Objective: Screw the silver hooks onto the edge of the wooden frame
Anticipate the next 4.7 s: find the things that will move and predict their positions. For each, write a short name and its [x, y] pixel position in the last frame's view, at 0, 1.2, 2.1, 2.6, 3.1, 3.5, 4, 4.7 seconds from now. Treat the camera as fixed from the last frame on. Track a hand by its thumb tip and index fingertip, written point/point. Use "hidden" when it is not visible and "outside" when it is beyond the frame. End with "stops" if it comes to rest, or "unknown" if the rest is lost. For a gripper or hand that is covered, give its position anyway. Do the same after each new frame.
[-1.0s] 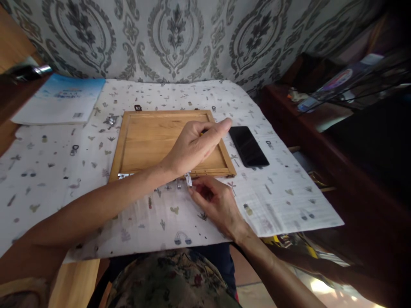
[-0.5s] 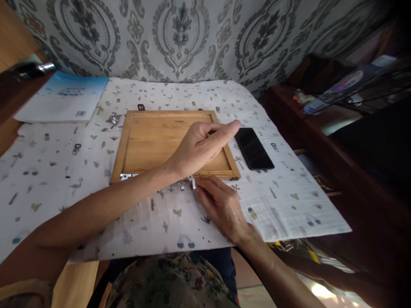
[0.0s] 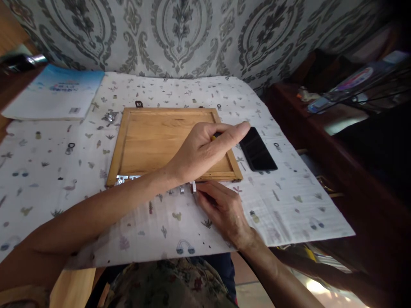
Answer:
yellow and black screwdriver: [215, 136] [156, 142] [215, 158] [221, 160] [217, 161] [214, 159] [208, 155] [213, 154]
left hand: [271, 117]/[215, 155] [172, 114]/[163, 133] [203, 148]/[204, 143] [161, 151]/[161, 155] [161, 153]/[163, 158] [79, 84]/[89, 96] [89, 123]/[97, 123] [90, 119]/[102, 117]
right hand: [198, 191]/[190, 192] [199, 188]/[191, 187] [208, 159]/[210, 160] [218, 162]/[216, 157] [212, 164]/[210, 158] [209, 158]/[207, 160] [205, 154]/[206, 161] [210, 154]/[207, 157]

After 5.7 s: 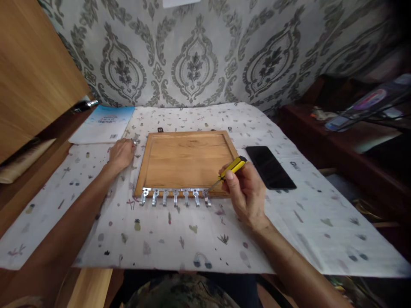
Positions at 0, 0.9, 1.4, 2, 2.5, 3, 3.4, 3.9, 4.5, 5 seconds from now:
left hand: [133, 147]/[134, 149] [208, 184]/[205, 186] [205, 189]/[206, 194] [205, 191]/[205, 194] stops

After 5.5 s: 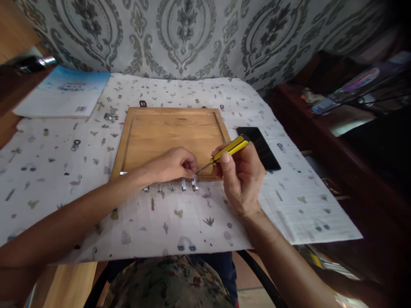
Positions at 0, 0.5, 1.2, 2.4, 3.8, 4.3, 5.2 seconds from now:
yellow and black screwdriver: [223, 153] [223, 152] [223, 152] [230, 159] [206, 151] [214, 152] [218, 157]
left hand: [195, 176]/[193, 177] [195, 176]/[192, 175] [186, 164]/[190, 170] [174, 175]/[187, 185] stops
right hand: [221, 153]/[219, 156] [221, 151]/[219, 155] [221, 151]/[219, 156] [231, 156]/[228, 156] [204, 150]/[209, 150] [216, 150]/[213, 141] [217, 156]/[218, 147]

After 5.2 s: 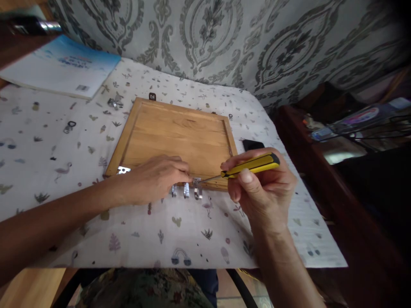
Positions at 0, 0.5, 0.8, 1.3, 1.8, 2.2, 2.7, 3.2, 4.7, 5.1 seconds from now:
yellow and black screwdriver: [240, 169] [231, 166] [233, 166] [238, 169] [238, 167] [238, 167] [238, 168] [239, 171] [232, 165] [234, 167]
right hand: [241, 168]/[241, 157] [224, 167]/[233, 165] [236, 167]/[229, 150] [241, 167]/[239, 160] [240, 166]/[233, 164] [240, 166]/[234, 163] [236, 167]/[235, 162] [232, 174]/[235, 169] [233, 168]/[221, 153] [226, 168]/[227, 167]

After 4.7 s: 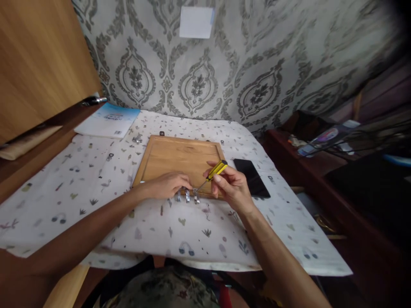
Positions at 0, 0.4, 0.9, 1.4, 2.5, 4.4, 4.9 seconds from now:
yellow and black screwdriver: [213, 174] [214, 175] [211, 175] [217, 169] [214, 171] [216, 161] [214, 160]
left hand: [180, 187]/[193, 194] [182, 187]/[194, 194] [183, 188]/[194, 196] [227, 171]/[234, 165] [234, 166]/[234, 171] [222, 161]/[216, 172] [222, 162]/[218, 172]
right hand: [211, 174]/[207, 168] [207, 175]/[212, 176] [201, 178]/[201, 180] [200, 183]/[204, 185] [194, 200]/[199, 208] unknown

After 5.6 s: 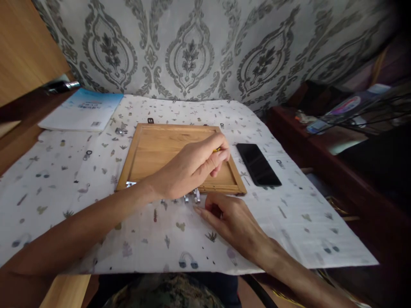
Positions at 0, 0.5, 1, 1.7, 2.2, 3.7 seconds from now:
yellow and black screwdriver: [216, 152] [215, 150] [213, 148] [224, 165] [218, 161] [234, 174]
left hand: [232, 149]/[221, 164] [238, 153]/[223, 168] [232, 151]/[213, 161] [234, 170]/[219, 172] [230, 168]/[215, 162] [233, 179]/[237, 174]
right hand: [197, 208]/[211, 220] [196, 202]/[200, 208] [201, 195]/[203, 198] [202, 176]/[205, 185] [195, 198]/[206, 209] [195, 200]/[200, 211]

